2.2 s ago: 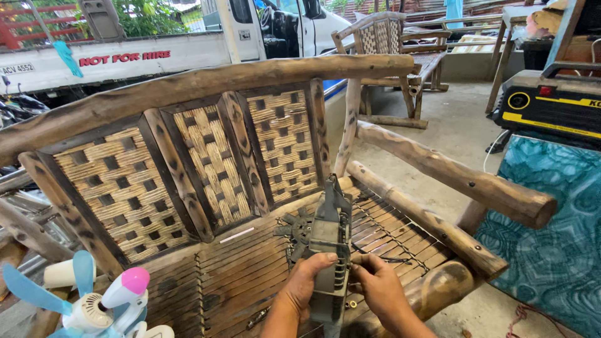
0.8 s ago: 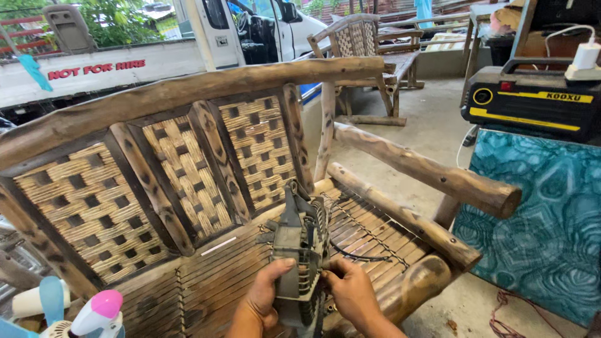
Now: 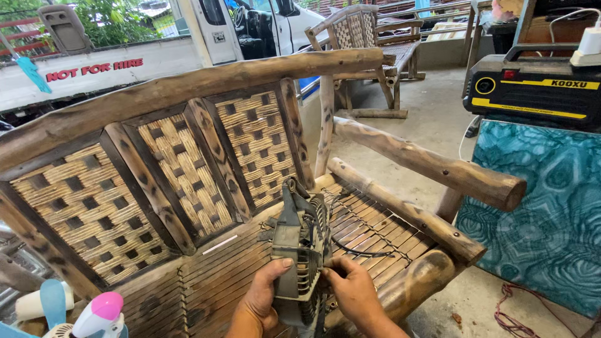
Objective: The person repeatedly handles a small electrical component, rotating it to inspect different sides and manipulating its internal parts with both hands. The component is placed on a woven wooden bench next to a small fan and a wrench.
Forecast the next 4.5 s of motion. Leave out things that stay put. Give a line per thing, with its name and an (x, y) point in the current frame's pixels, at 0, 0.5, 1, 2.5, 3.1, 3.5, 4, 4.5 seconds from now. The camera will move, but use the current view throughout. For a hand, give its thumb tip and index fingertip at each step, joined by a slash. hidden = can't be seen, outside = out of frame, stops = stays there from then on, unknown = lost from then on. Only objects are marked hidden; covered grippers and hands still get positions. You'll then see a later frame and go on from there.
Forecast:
round black fan shroud with grille and motor: (301, 258) (299, 260) (301, 259) (308, 258) (306, 258) (307, 259) (312, 258) (348, 274)
left hand: (287, 259)/(308, 267) (291, 261)/(312, 270) (292, 262)/(312, 270) (304, 260)/(321, 269) (303, 261)/(321, 271) (302, 262)/(318, 268) (324, 268)/(330, 272) (399, 319)/(374, 306)
right hand: (325, 268)/(322, 270) (326, 266)/(323, 271) (328, 264)/(324, 268) (332, 260)/(328, 276) (330, 265)/(335, 271) (332, 263)/(335, 271) (360, 221)/(349, 226) (380, 263)/(393, 261)

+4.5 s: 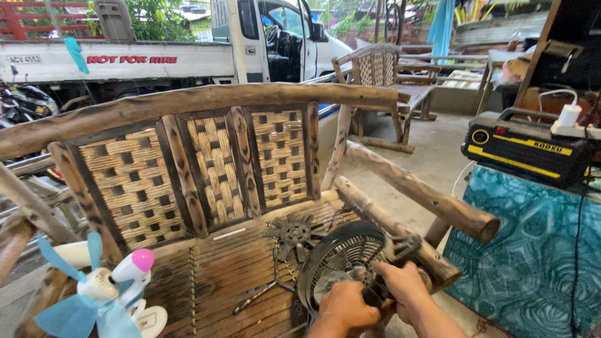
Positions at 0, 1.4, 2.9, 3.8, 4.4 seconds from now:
round black fan shroud with grille and motor: (347, 270) (341, 290) (344, 288) (332, 288) (335, 277)
left hand: (385, 309)/(366, 299) (339, 318)/(320, 280) (352, 311)/(335, 299) outside/(337, 312) outside/(335, 301)
right hand: (375, 266)/(386, 267) (376, 316)/(427, 320) (373, 317)/(428, 322) (374, 320)/(401, 332) (363, 320)/(391, 303)

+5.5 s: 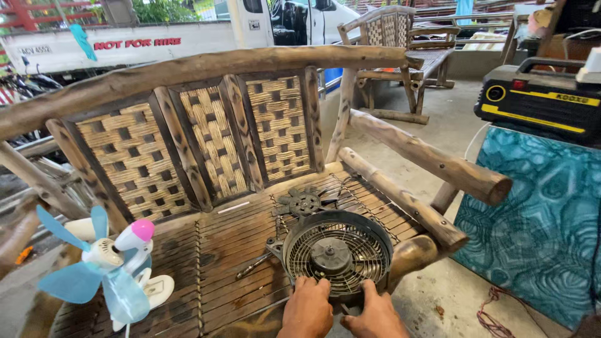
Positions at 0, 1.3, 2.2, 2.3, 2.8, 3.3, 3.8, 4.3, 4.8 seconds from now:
round black fan shroud with grille and motor: (336, 254) (325, 279) (325, 279) (325, 278) (327, 278) (326, 279) (323, 275) (326, 269) (322, 276)
left hand: (326, 309)/(324, 295) (323, 293)/(303, 255) (322, 270)/(310, 269) (321, 271)/(309, 270) (324, 269)/(313, 267) (307, 282)/(314, 272) outside/(328, 292) (345, 325)/(329, 304) (340, 334)/(323, 307)
right hand: (346, 321)/(366, 284) (347, 307)/(350, 253) (337, 309)/(345, 262) (336, 311)/(349, 247) (334, 315)/(336, 251) (329, 304)/(331, 254) (337, 289)/(337, 255) (388, 263)/(394, 263) (390, 314)/(376, 315)

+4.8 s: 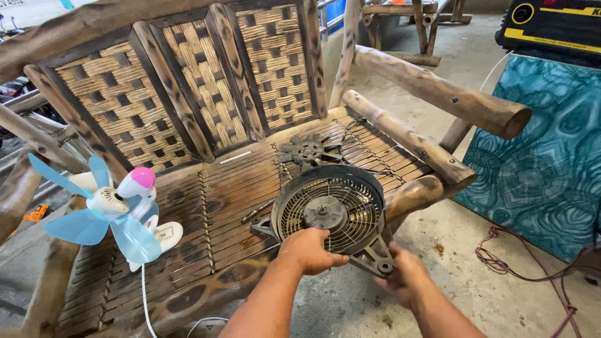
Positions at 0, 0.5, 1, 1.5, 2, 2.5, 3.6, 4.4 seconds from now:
round black fan shroud with grille and motor: (329, 214) (347, 201) (340, 197) (333, 187) (330, 186) stops
left hand: (346, 264)/(329, 242) (369, 209)/(352, 216) (350, 169)/(345, 185) (337, 156)/(343, 171) (332, 152)/(340, 174) (328, 151)/(336, 176) stops
right hand: (395, 247)/(381, 249) (354, 235)/(351, 235) (356, 213)/(350, 209) (348, 210)/(346, 202) (344, 202)/(343, 200) (344, 198)/(344, 199) (343, 202)/(343, 198) (343, 197)/(345, 193)

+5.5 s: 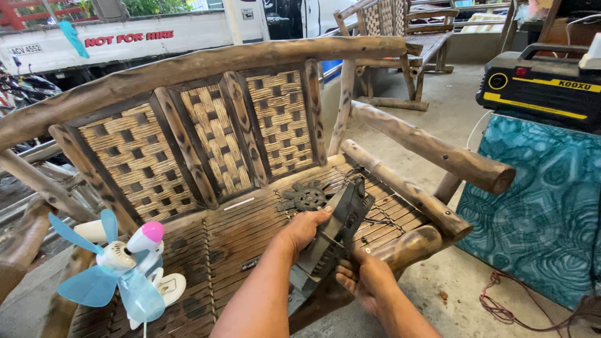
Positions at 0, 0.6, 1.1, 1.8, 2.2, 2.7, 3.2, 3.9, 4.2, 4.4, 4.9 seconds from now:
round black fan shroud with grille and motor: (331, 239) (337, 242) (342, 245) (339, 238) (344, 231) (334, 226) (338, 229) (335, 226) (337, 224) (336, 225) (333, 226)
left hand: (328, 209)/(336, 226) (332, 210)/(340, 231) (344, 213)/(348, 231) (366, 251)/(356, 262) (349, 222)/(340, 233) (340, 217)/(337, 228) (347, 219)/(339, 230) (348, 217)/(340, 226) (347, 215)/(340, 227) (348, 214)/(341, 226) (352, 217)/(344, 226)
right hand: (354, 250)/(345, 256) (353, 249)/(350, 248) (357, 260)/(351, 246) (360, 269)/(351, 267) (355, 268)/(349, 267) (346, 252)/(340, 246) (343, 261)/(341, 248) (342, 254)/(340, 242) (348, 250)/(341, 250) (345, 252)/(342, 244) (346, 256)/(344, 245)

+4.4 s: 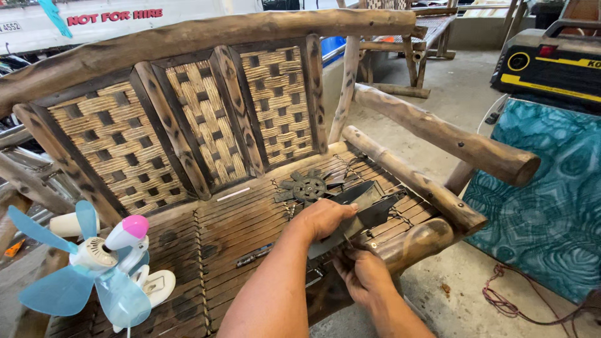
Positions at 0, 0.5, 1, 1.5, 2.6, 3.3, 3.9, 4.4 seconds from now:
round black fan shroud with grille and motor: (345, 223) (340, 223) (334, 223) (338, 220) (375, 232) (366, 182) hidden hidden
left hand: (355, 208)/(346, 221) (359, 211)/(349, 220) (369, 213)/(357, 223) (366, 210)/(357, 219) (417, 227)/(396, 235) (390, 218)/(369, 213) (371, 78)/(313, 35) outside
right hand: (349, 248)/(346, 239) (351, 253)/(348, 241) (353, 246)/(354, 241) (356, 246)/(359, 235) (419, 250)/(414, 248) (422, 226)/(419, 227) (420, 74)/(418, 81) outside

